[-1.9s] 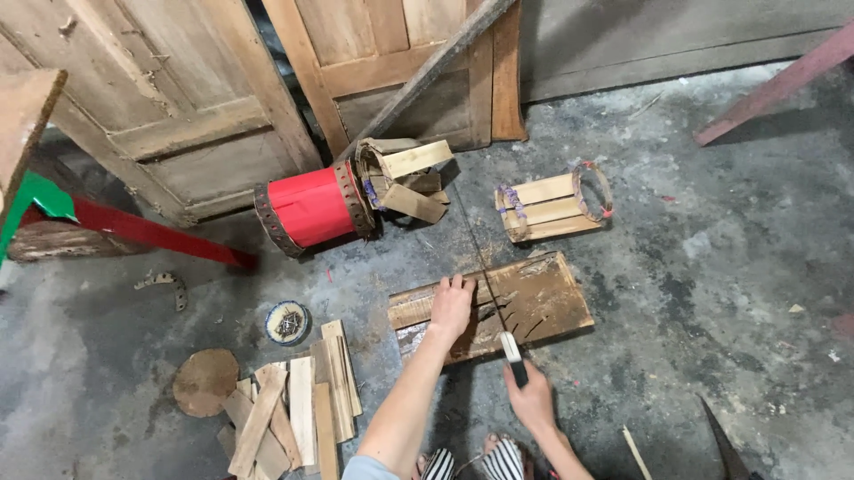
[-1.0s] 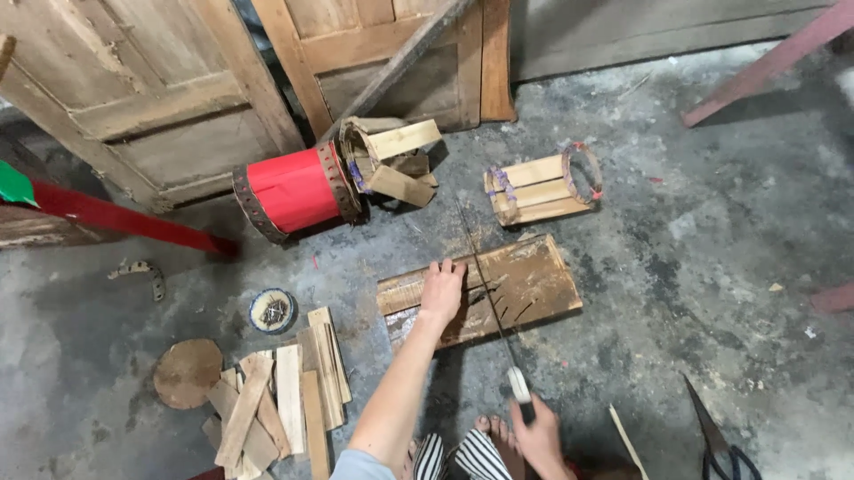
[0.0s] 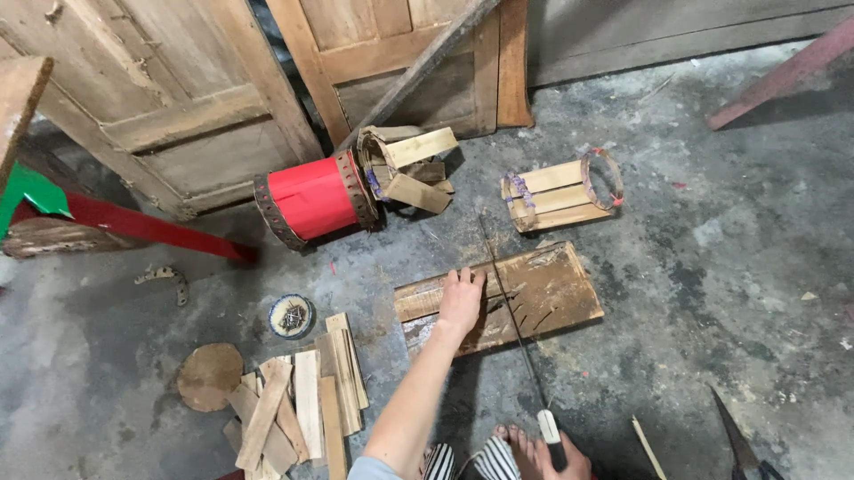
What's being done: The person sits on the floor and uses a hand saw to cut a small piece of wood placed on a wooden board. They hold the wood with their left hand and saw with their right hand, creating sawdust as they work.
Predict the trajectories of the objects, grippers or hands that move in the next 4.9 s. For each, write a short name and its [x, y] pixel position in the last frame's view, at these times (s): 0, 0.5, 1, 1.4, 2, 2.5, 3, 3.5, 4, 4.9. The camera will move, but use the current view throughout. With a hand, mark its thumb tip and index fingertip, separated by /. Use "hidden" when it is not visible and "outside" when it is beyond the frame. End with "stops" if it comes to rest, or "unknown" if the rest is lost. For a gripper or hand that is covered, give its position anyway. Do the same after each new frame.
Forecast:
hand saw with black and white handle: [522, 344] [523, 342] [521, 347] [511, 318] [511, 326] [516, 343] [517, 329] [503, 300] stops
right hand: [536, 433]/[538, 433] [544, 436]/[547, 439] [539, 440]/[540, 447] [528, 415]/[530, 419] [526, 415]/[529, 412] [533, 439]/[539, 436] [533, 419]/[536, 416] [522, 395]/[525, 395] [520, 385]/[524, 395] [520, 394]/[525, 400]

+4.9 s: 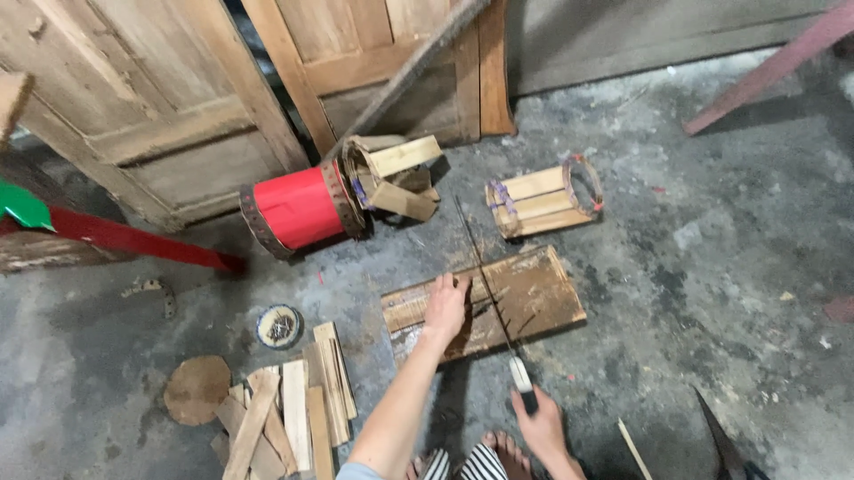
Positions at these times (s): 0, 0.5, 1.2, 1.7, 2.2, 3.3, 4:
hand saw with black and white handle: [495, 307] [502, 332] [482, 275] [486, 290] [503, 326] [506, 336] [486, 286]
right hand: [515, 394]/[520, 400] [522, 416]/[526, 425] [500, 369]/[505, 382] [506, 379]/[510, 391] [520, 415]/[524, 421] [524, 427]/[525, 426] [507, 379]/[511, 390]

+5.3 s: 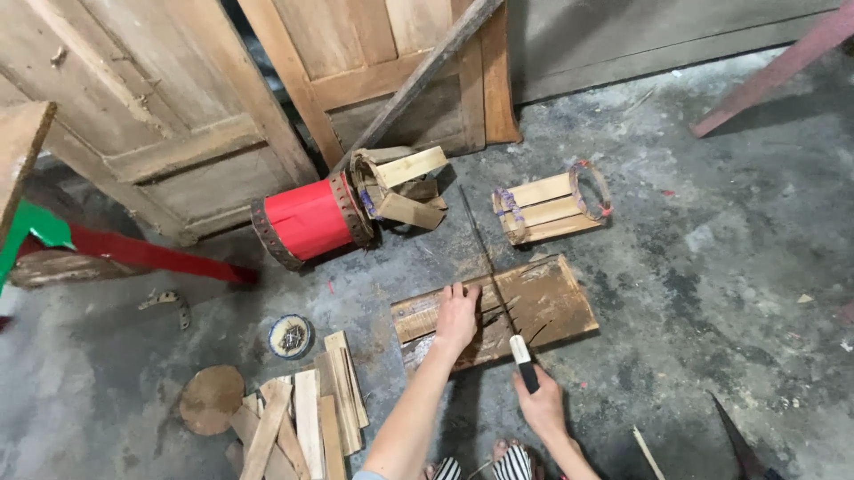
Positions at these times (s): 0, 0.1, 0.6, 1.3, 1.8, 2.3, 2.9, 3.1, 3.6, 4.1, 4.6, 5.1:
hand saw with black and white handle: [498, 289] [500, 286] [524, 326] [492, 284] [513, 335] [524, 348] [508, 320] [525, 358] [523, 354] [514, 340] [515, 332] [521, 335]
right hand: [516, 372]/[520, 379] [518, 375]/[520, 381] [539, 413]/[543, 425] [515, 376]/[517, 382] [536, 425]/[538, 427] [548, 442]/[550, 439] [528, 414]/[534, 423] [550, 461]/[559, 461] [545, 453]/[549, 454] [531, 428]/[535, 429] [542, 422]/[544, 417] [548, 431]/[550, 438]

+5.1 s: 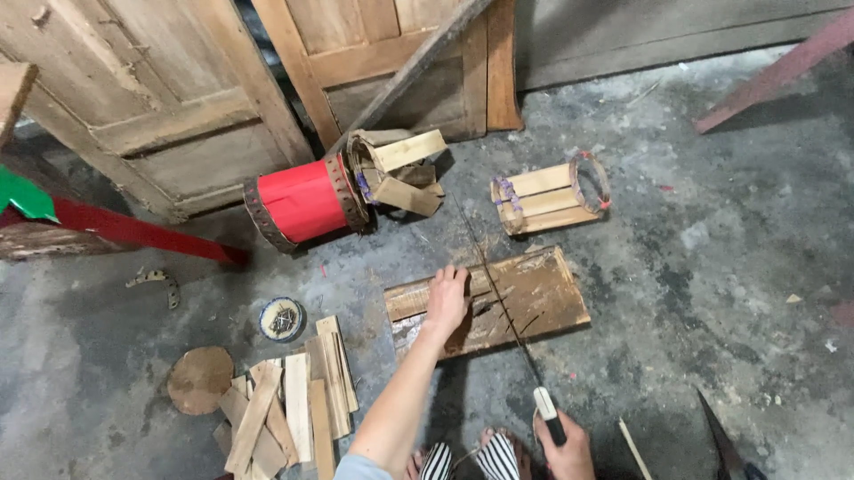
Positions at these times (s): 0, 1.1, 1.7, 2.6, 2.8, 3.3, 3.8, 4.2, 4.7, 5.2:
hand saw with black and white handle: [514, 329] [498, 297] [513, 337] [519, 361] [506, 328] [514, 338] [522, 347] [505, 315] [493, 281] [501, 295]
right hand: [536, 423]/[538, 431] [518, 388]/[522, 400] [534, 439]/[538, 436] [528, 445]/[534, 440] [520, 416]/[521, 421] [524, 432]/[528, 427] [539, 447]/[547, 445] [520, 406]/[524, 408] [508, 369]/[510, 373] [515, 375]/[519, 389]

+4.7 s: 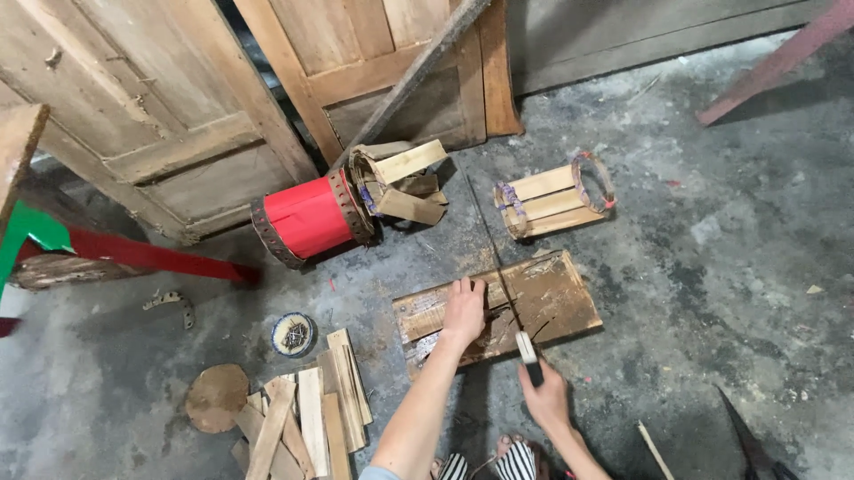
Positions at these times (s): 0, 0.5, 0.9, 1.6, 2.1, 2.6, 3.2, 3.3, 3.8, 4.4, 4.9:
hand saw with black and white handle: [504, 284] [513, 298] [515, 305] [523, 331] [521, 336] [526, 338] [523, 342] [524, 341] [524, 339] [523, 328] [524, 332]
right hand: [524, 373]/[526, 377] [531, 378]/[536, 392] [536, 390]/[540, 399] [555, 410]/[557, 413] [548, 433]/[551, 431] [550, 441]/[554, 438] [547, 446]/[552, 441] [546, 445]/[550, 442] [547, 444]/[549, 440] [544, 427]/[548, 426] [544, 430]/[548, 427]

